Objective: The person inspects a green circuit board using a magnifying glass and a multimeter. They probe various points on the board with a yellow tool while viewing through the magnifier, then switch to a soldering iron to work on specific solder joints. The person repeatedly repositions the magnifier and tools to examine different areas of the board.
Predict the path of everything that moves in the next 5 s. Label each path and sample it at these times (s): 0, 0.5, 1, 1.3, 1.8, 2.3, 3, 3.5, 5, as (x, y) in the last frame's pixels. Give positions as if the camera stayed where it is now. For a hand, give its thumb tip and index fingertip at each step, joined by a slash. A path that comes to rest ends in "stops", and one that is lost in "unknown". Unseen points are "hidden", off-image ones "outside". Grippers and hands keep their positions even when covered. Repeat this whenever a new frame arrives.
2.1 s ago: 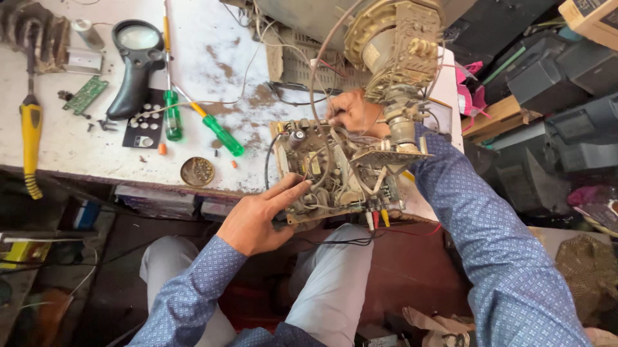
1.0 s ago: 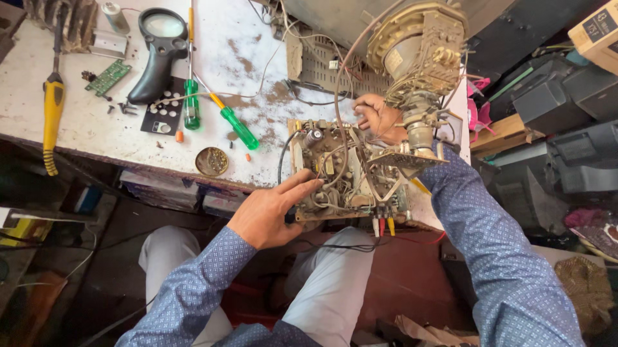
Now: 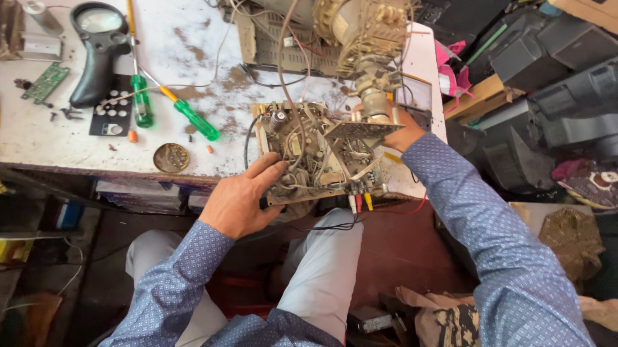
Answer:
large green circuit board: (319, 154) (318, 154) (359, 197) (337, 215) (324, 174) (323, 162) (313, 151) (317, 157) (323, 147)
thin yellow tool: (393, 157) (393, 157) (393, 157) hidden hidden hidden hidden hidden (443, 192)
left hand: (278, 209)/(282, 163) (277, 210)/(282, 164) (304, 238)/(293, 178) (279, 196)/(274, 186) (287, 116)/(281, 134) (289, 125)/(253, 132) (241, 188)/(237, 195) (245, 206)/(251, 217) outside
right hand: (366, 134)/(362, 112) (383, 128)/(370, 105) (433, 208)/(436, 169) (418, 200)/(412, 178) (398, 140)/(387, 152) (396, 128)/(385, 144) (396, 132)/(385, 145) (390, 157)/(383, 160) (444, 180)/(443, 177)

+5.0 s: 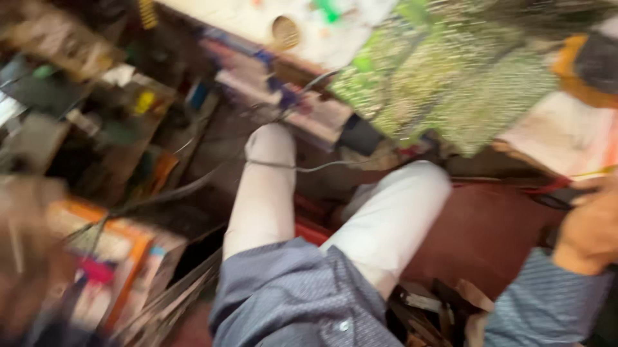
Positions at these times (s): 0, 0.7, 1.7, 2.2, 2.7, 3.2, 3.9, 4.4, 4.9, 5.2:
small round metal tin: (285, 31) (285, 31) (305, 98) (306, 113) (309, 111) (317, 113) (320, 112) (303, 56) (307, 43) (307, 43)
thin yellow tool: (594, 175) (576, 298) (351, 120) (317, 107) (341, 119) (357, 124) (375, 127) (417, 137) (477, 180) (511, 209)
left hand: (117, 94)/(90, 76) (429, 311)/(435, 301) (325, 107)/(299, 87) (326, 119)/(300, 107) (327, 118)/(302, 107) (337, 122)/(310, 108) (339, 120)/(312, 107) (325, 60)/(298, 39) outside outside
right hand: (604, 159)/(604, 156) (596, 281)/(591, 279) (359, 133)/(364, 118) (333, 130)/(334, 114) (359, 133)/(358, 120) (372, 139)/(372, 126) (399, 142)/(392, 131) (439, 159)/(432, 141) (490, 199)/(486, 188) (513, 235)/(511, 219)

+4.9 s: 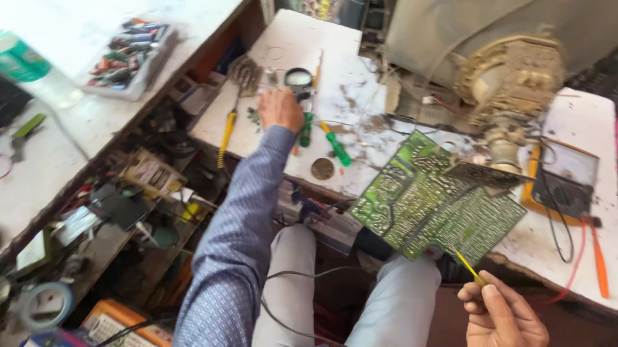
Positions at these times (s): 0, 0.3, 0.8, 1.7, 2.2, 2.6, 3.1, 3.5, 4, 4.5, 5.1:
large green circuit board: (436, 200) (436, 200) (436, 200) (436, 200) (436, 200) (436, 200) (436, 200) (436, 200) (425, 216) (404, 199) (404, 199)
black magnifying glass: (295, 87) (282, 82) (434, 269) (412, 254) (282, 111) (351, 100) (328, 85) stops
thin yellow tool: (472, 271) (505, 299) (478, 282) (489, 283) (509, 329) (517, 342) (517, 327) (510, 314) (407, 269) hidden hidden
long green-handled screwdriver: (306, 125) (306, 125) (306, 125) (306, 125) (306, 125) (306, 125) (300, 120) (314, 91) (284, 57) hidden hidden
left hand: (292, 105)/(286, 99) (277, 99)/(269, 91) (418, 300)/(412, 288) (396, 279)/(397, 276) (295, 124)/(280, 132) (346, 90)/(339, 100) (309, 103)/(296, 106) (307, 99)/(312, 90) (280, 50)/(277, 30) outside unknown
right hand: (491, 289)/(485, 278) (524, 326)/(517, 309) (485, 297)/(482, 288) (488, 299)/(485, 291) (503, 328)/(494, 329) (509, 326)/(502, 324) (512, 319)/(507, 319) (507, 321)/(504, 312) (413, 274)/(414, 267) (346, 214)/(347, 209) (205, 185)/(207, 182)

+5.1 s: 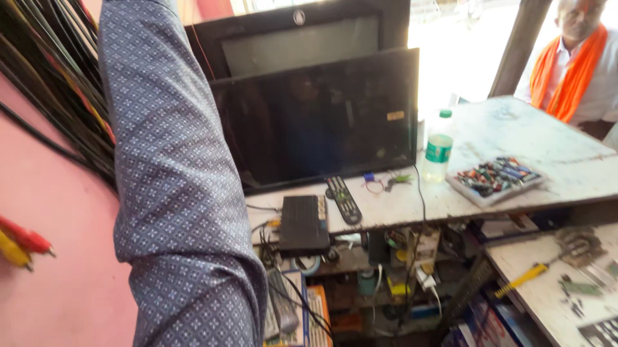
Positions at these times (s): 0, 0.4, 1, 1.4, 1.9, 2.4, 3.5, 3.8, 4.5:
long green-handled screwdriver: hidden hidden hidden (451, 183) (609, 259) (608, 268) stops
left hand: (181, 120)/(181, 111) (55, 148)/(51, 137) (250, 120)/(253, 108) (451, 204)/(467, 193) (593, 262)/(612, 251) outside outside outside outside
right hand: (482, 278)/(483, 276) (452, 238)/(453, 239) (537, 321)/(538, 324) outside outside outside outside outside outside

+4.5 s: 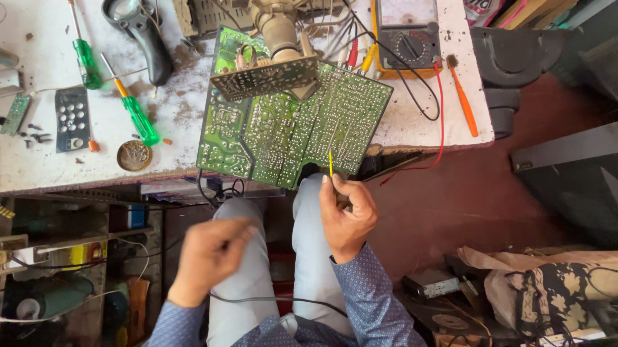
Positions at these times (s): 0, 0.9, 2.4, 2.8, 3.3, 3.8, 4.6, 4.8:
small round metal tin: (134, 155) (134, 155) (134, 155) (134, 155) (125, 157) (162, 198) (120, 155) (129, 149)
thin yellow tool: (330, 166) (328, 176) (326, 170) (328, 171) (263, 195) (158, 201) (252, 186) (332, 165)
left hand: (249, 232)/(252, 223) (274, 220)/(270, 212) (249, 211)/(255, 198) (149, 184)/(129, 178) (134, 163)/(93, 147) (168, 210)/(130, 188) (139, 155)/(94, 143) (140, 144)/(81, 125)
right hand: (326, 180)/(332, 181) (325, 189)/(332, 191) (321, 180)/(327, 183) (329, 185)/(332, 189) (269, 210)/(273, 201) (169, 213)/(162, 203) (274, 198)/(267, 193) (335, 182)/(335, 172)

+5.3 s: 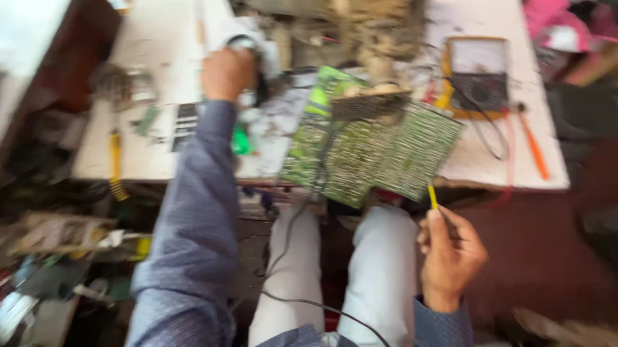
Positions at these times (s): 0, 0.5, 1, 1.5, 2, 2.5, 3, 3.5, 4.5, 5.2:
black magnifying glass: (253, 66) (255, 67) (194, 98) (394, 180) (400, 189) (402, 186) (404, 186) (401, 193) (390, 207) (391, 207)
thin yellow tool: (434, 199) (441, 193) (401, 174) (404, 176) (405, 179) (421, 174) (407, 174) (408, 179) (393, 195) (388, 200)
left hand: (242, 48)/(233, 64) (268, 66)/(243, 68) (197, 128)/(192, 111) (385, 211)/(374, 191) (393, 220)/(384, 200) (396, 218)/(388, 197) (396, 217)/(388, 195) (393, 226)/(384, 202) (384, 238)/(377, 213) (384, 237)/(379, 214)
right hand: (434, 214)/(437, 208) (442, 207)/(444, 200) (397, 186)/(404, 184) (404, 200)/(410, 196) (408, 196)/(411, 194) (417, 188)/(420, 188) (407, 186)/(410, 184) (405, 188)/(413, 183) (401, 208)/(396, 205) (393, 219)/(398, 204)

